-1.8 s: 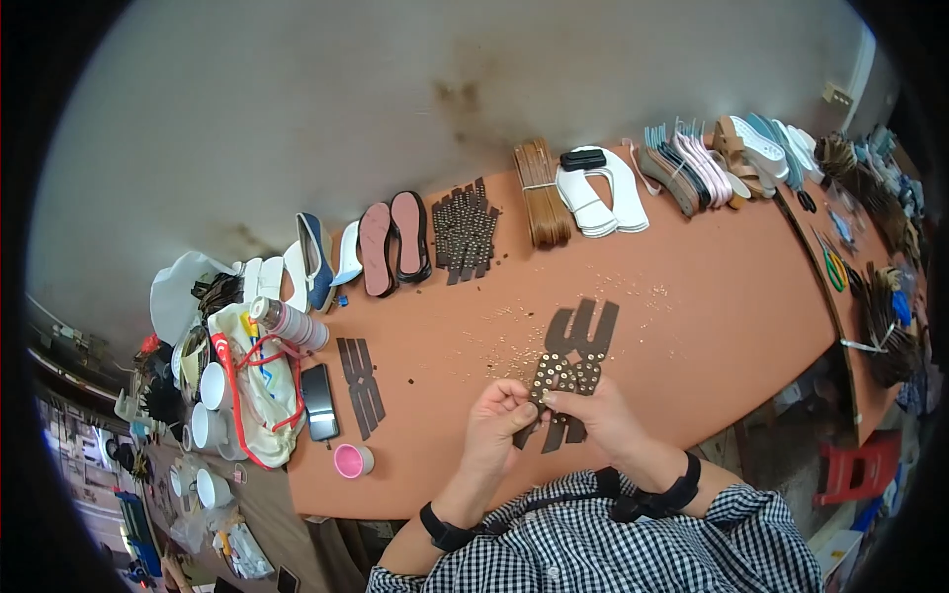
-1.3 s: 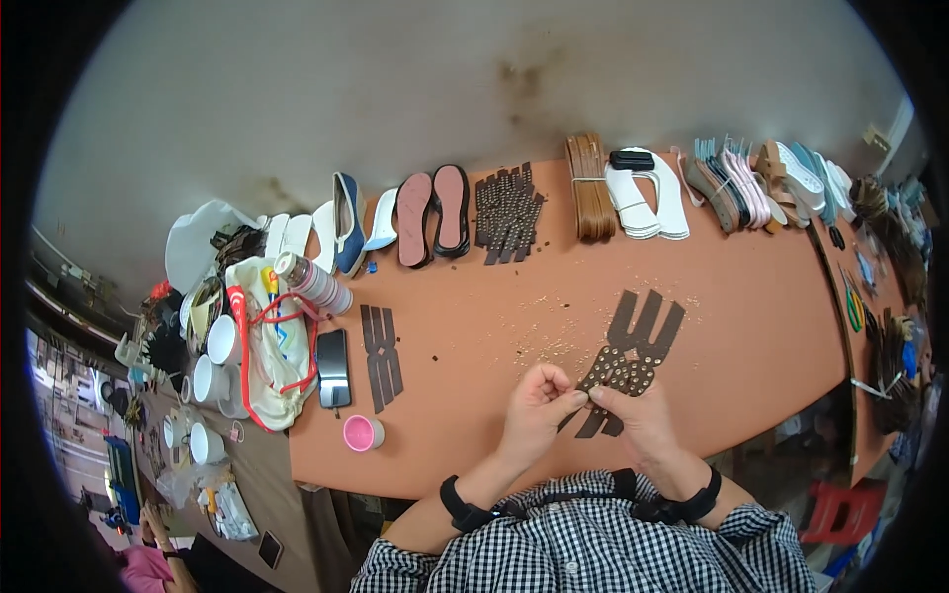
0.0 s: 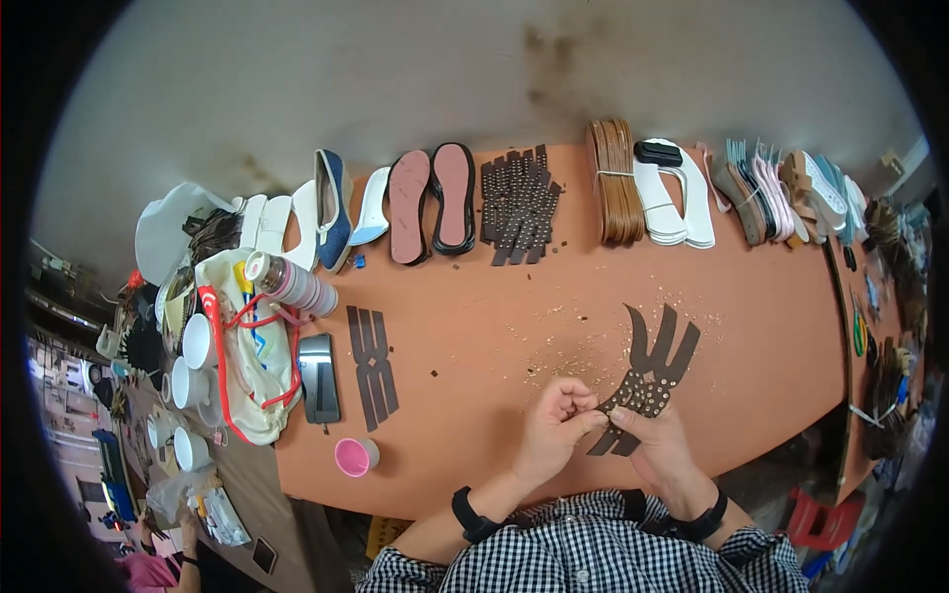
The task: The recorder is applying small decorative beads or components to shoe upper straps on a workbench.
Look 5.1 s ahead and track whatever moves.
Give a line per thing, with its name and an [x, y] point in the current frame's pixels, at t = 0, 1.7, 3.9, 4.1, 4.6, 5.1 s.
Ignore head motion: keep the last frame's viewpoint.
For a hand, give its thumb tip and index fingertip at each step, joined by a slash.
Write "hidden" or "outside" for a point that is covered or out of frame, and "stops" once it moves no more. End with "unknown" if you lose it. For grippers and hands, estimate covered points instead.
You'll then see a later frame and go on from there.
brown studded shoe upper: [644, 391] [623, 384] [659, 400] [665, 393] [671, 409] [675, 409]
left hand: [599, 414]/[589, 397] [582, 396]/[579, 387] [617, 407]/[600, 382] [618, 410]/[602, 397] [620, 425]/[614, 424] [631, 433]/[615, 432]
right hand: [616, 408]/[620, 394] [602, 403]/[606, 395] [641, 410]/[640, 401] [643, 407]/[642, 395] [646, 422]/[647, 411] [646, 425]/[647, 420]

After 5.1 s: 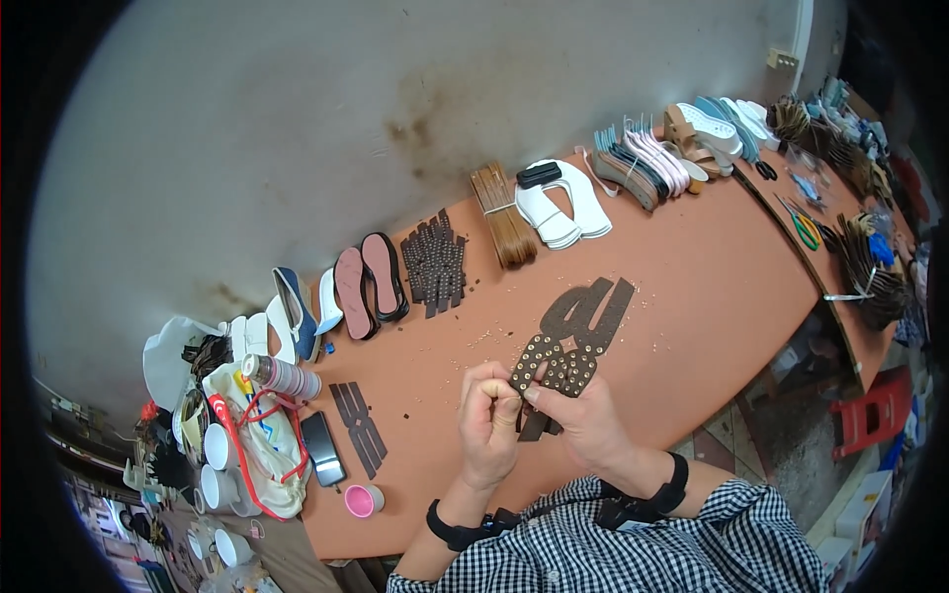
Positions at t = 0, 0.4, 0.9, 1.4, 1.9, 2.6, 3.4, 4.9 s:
brown studded shoe upper: [555, 366] [560, 368] [555, 366] [566, 361] [611, 353] [580, 351] [581, 375] [572, 383]
left hand: [517, 395]/[514, 402] [522, 390]/[517, 387] [517, 385]/[504, 375] [516, 387]/[517, 377] [423, 362]/[420, 356] [471, 366]/[466, 368] [544, 413]/[530, 411] [535, 419]/[516, 400]
right hand: [533, 386]/[531, 382] [537, 384]/[535, 377] [534, 384]/[532, 375] [540, 390]/[546, 370] [595, 379]/[590, 352] [557, 380]/[556, 360] [557, 401]/[554, 385] [550, 410]/[542, 397]

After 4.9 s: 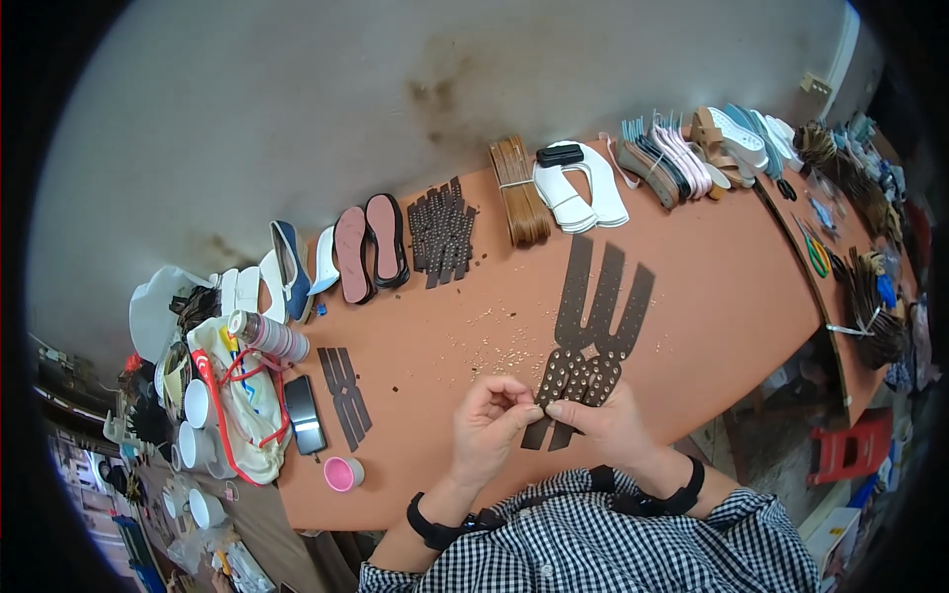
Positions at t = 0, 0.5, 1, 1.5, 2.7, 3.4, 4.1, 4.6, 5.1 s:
brown studded shoe upper: [581, 377] [567, 382] [559, 375] [559, 375] [556, 373] [646, 344] [680, 355] [665, 348] [603, 320]
left hand: [538, 410]/[520, 388] [529, 422]/[500, 419] [517, 407]/[512, 408] [515, 404]/[516, 411] [524, 395]/[520, 394] [439, 354]/[433, 344] [493, 351]/[488, 343] [480, 328]/[478, 324] [500, 340]/[500, 339]
right hand: [555, 403]/[549, 389] [541, 413]/[538, 394] [537, 406]/[534, 389] [539, 404]/[532, 386] [543, 397]/[540, 386] [627, 363]/[631, 335] [664, 369]/[673, 338] [649, 362]/[655, 339] [589, 340]/[591, 320]

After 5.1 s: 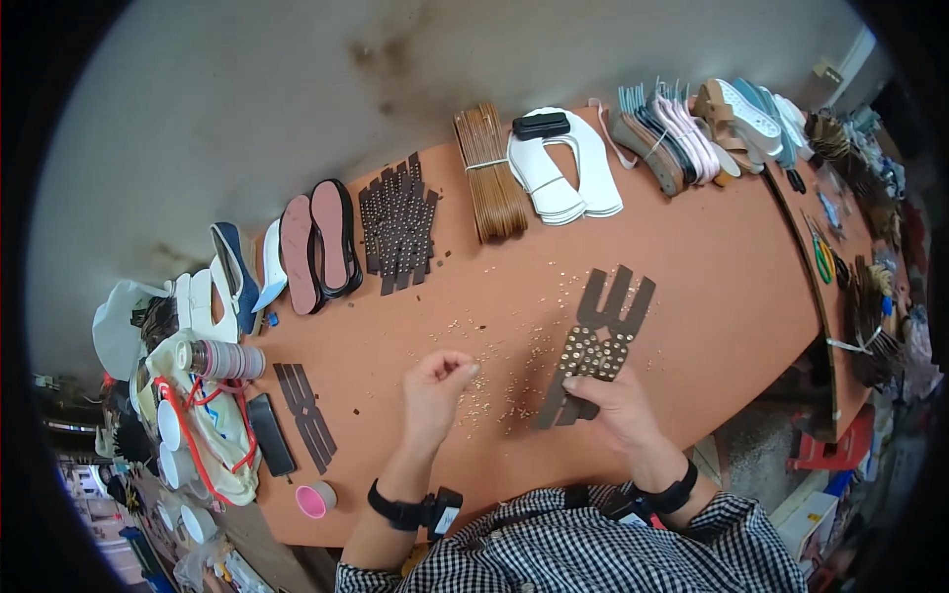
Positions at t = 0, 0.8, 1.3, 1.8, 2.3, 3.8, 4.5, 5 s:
brown studded shoe upper: [593, 353] [568, 444] [567, 461] [564, 461] [608, 468] [673, 379] [680, 368] [695, 378]
left hand: [470, 366]/[470, 364] [522, 491]/[500, 483] [517, 491]/[502, 486] [527, 480]/[510, 465] [570, 478]/[559, 465] [441, 414]/[444, 400] [466, 442]/[471, 429] [477, 461]/[477, 452]
right hand: [575, 378]/[579, 350] [536, 472]/[531, 460] [534, 488]/[525, 477] [542, 482]/[536, 477] [580, 484]/[576, 469] [655, 393]/[661, 360] [661, 385]/[670, 349] [672, 388]/[679, 363]

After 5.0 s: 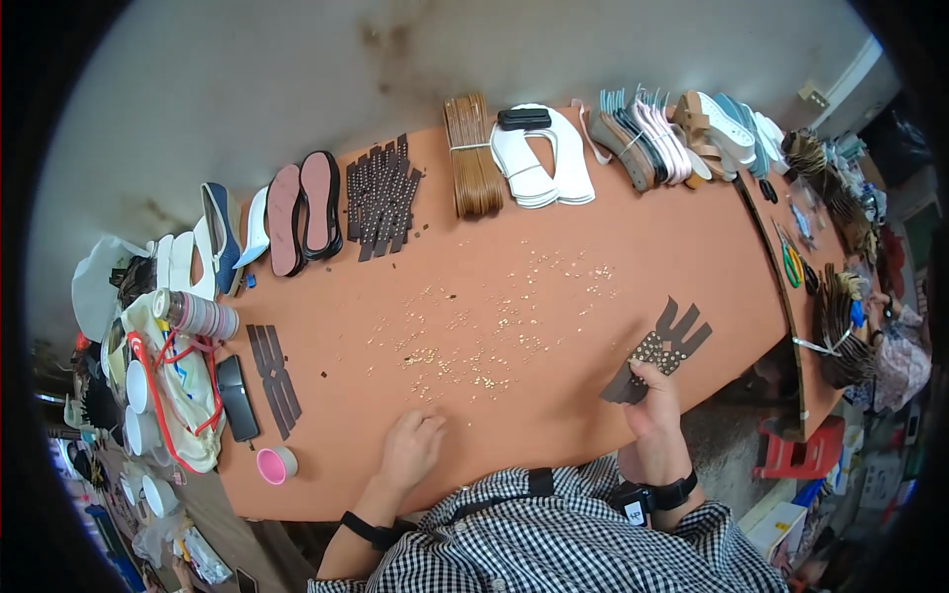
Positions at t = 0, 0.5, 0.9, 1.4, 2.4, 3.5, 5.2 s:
brown studded shoe upper: [657, 354] [691, 343] [666, 331] [544, 356] [493, 354] [528, 322] [551, 366]
left hand: [439, 433]/[439, 423] [410, 479]/[409, 471] [418, 488]/[415, 479] [384, 552]/[382, 546] [402, 577]/[410, 571] [258, 547]/[255, 550] [237, 514]/[229, 516]
right hand: [634, 363]/[641, 341] [669, 344]/[688, 324] [650, 332]/[652, 319] [536, 357]/[531, 337] [480, 356]/[481, 328] [517, 322]/[519, 300] [541, 356]/[542, 347]

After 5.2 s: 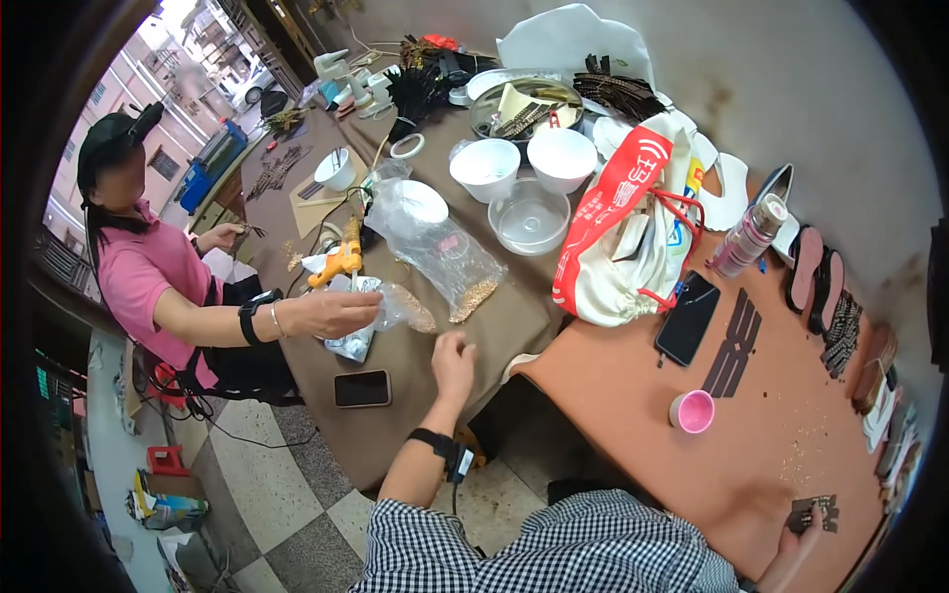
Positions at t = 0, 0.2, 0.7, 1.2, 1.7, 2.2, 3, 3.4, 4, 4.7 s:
brown studded shoe upper: [813, 513] [812, 510] [806, 532] [809, 523] [806, 534] [767, 450] [781, 443] [821, 454] [818, 520] [806, 520]
small clear bag of gold studs: [400, 308] [400, 308] [437, 325] [541, 401] hidden [882, 496] hidden hidden hidden [892, 475]
left hand: [467, 345]/[453, 335] [453, 350]/[425, 349] [434, 334]/[422, 333] [424, 370]/[428, 364] [685, 459]/[693, 450] [701, 455]/[707, 441] [709, 454]/[721, 449] [724, 450]/[731, 448] [752, 454]/[748, 422] [736, 469]/[755, 425]
right hand: [816, 504]/[819, 500] [814, 501]/[816, 499] [810, 526]/[811, 521] [807, 514]/[812, 510] [803, 530]/[805, 523] [760, 464]/[755, 449] [776, 452]/[771, 438] [812, 458]/[816, 441] [811, 521]/[815, 511] [800, 519]/[803, 510]

